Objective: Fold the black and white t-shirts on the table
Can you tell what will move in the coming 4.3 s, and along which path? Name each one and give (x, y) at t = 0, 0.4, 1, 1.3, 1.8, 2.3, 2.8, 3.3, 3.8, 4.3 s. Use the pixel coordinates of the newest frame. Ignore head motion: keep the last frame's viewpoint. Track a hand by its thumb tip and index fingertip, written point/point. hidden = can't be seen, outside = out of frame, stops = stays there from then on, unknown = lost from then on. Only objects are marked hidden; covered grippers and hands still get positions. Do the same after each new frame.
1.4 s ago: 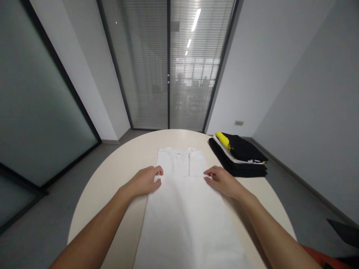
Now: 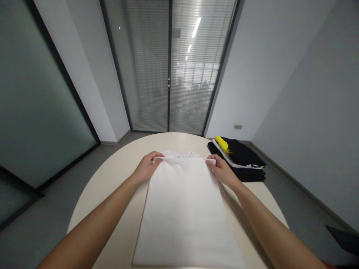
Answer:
white t-shirt: (185, 202) (183, 191) (183, 188) (183, 188) (182, 187) (182, 185) (182, 185) (182, 185) (182, 185) (182, 192)
left hand: (161, 159)/(163, 157) (160, 156)/(162, 151) (159, 153)/(160, 145) (159, 156)/(159, 146) (156, 163)/(158, 160) (168, 174)/(168, 166) (169, 177)/(168, 167) (167, 175)/(165, 166) (166, 175)/(165, 166) (165, 172)/(164, 168)
right hand: (206, 160)/(207, 161) (199, 154)/(199, 154) (198, 151)/(199, 149) (200, 153)/(202, 146) (203, 162)/(201, 160) (171, 206)/(166, 184) (188, 185)/(189, 172) (197, 180)/(196, 171) (182, 233)/(179, 224) (185, 239)/(186, 243)

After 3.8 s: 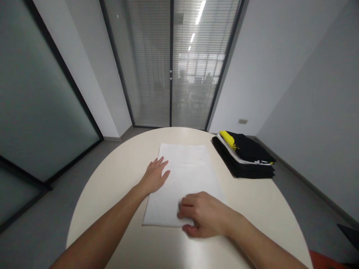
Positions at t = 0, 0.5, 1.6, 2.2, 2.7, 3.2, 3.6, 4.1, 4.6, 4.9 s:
white t-shirt: (185, 182) (185, 189) (186, 204) stops
left hand: (168, 171)/(167, 162) (167, 168)/(166, 164) (176, 181)/(181, 166) (183, 172)/(182, 160) (181, 168)/(179, 158) (173, 164)/(173, 156) (176, 168)/(175, 159) (177, 169)/(176, 159) (172, 165)/(169, 156) (163, 160)/(162, 152)
right hand: (186, 232)/(182, 222) (189, 239)/(190, 243) (189, 173)/(193, 163) (187, 170)/(189, 158) (193, 164)/(196, 155) (194, 164)/(196, 156) (193, 166)/(194, 157) (192, 169)/(193, 159) (203, 165)/(204, 160) (207, 165)/(206, 160)

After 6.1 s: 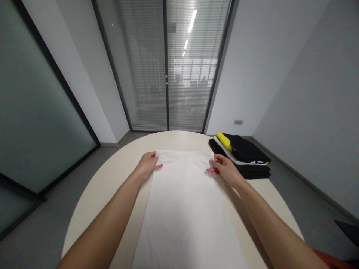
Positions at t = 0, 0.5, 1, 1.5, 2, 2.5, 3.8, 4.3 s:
white t-shirt: (186, 205) (186, 206) (186, 198) (188, 196) (187, 199) (186, 200) (184, 184) (183, 184)
left hand: (161, 159)/(163, 156) (163, 160)/(161, 158) (161, 148)/(158, 147) (158, 172)/(159, 168) (152, 200)/(158, 197) (165, 180)/(157, 189) (158, 163)/(156, 162) (155, 167)/(156, 164)
right hand: (209, 160)/(210, 157) (213, 165)/(213, 162) (215, 159)/(212, 157) (226, 184)/(220, 180) (229, 213)/(218, 207) (219, 196)/(220, 202) (209, 167)/(209, 165) (201, 185)/(195, 176)

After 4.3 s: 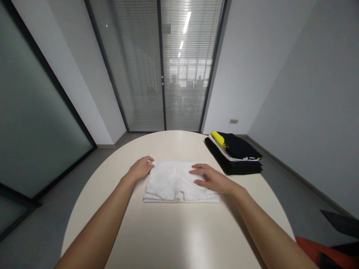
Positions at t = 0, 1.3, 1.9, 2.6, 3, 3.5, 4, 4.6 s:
white t-shirt: (180, 181) (180, 181) (180, 182) (185, 189) (190, 187) stops
left hand: (153, 167)/(154, 164) (163, 192)/(157, 195) (171, 170)/(172, 164) (169, 179)/(164, 179) (177, 183)/(171, 179) (184, 193)/(188, 176) (188, 208)/(192, 181) (182, 183)/(184, 172)
right hand: (197, 182)/(191, 173) (198, 198)/(199, 192) (199, 201)/(181, 187) (202, 166)/(205, 168) (199, 164)/(201, 162) (199, 170)/(202, 168) (191, 174)/(190, 162) (192, 173)/(192, 164)

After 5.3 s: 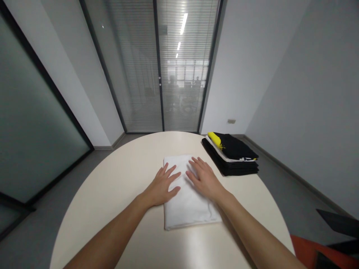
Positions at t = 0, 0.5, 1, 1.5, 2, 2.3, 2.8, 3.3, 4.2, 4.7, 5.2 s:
white t-shirt: (187, 190) (187, 190) (187, 189) (193, 185) (197, 171) (206, 154) (230, 133) (232, 138) (235, 148) stops
left hand: (178, 188)/(180, 174) (177, 186)/(178, 170) (177, 186)/(178, 170) (184, 191)/(185, 175) (176, 180)/(175, 169) (175, 180)/(174, 171) (175, 180)/(174, 171) (174, 180)/(174, 171) (173, 176)/(174, 168) stops
right hand: (187, 172)/(188, 161) (188, 176)/(191, 167) (196, 172)/(201, 175) (200, 167)/(206, 170) (201, 149)/(203, 147) (202, 133)/(207, 131) (231, 114)/(238, 112) unknown

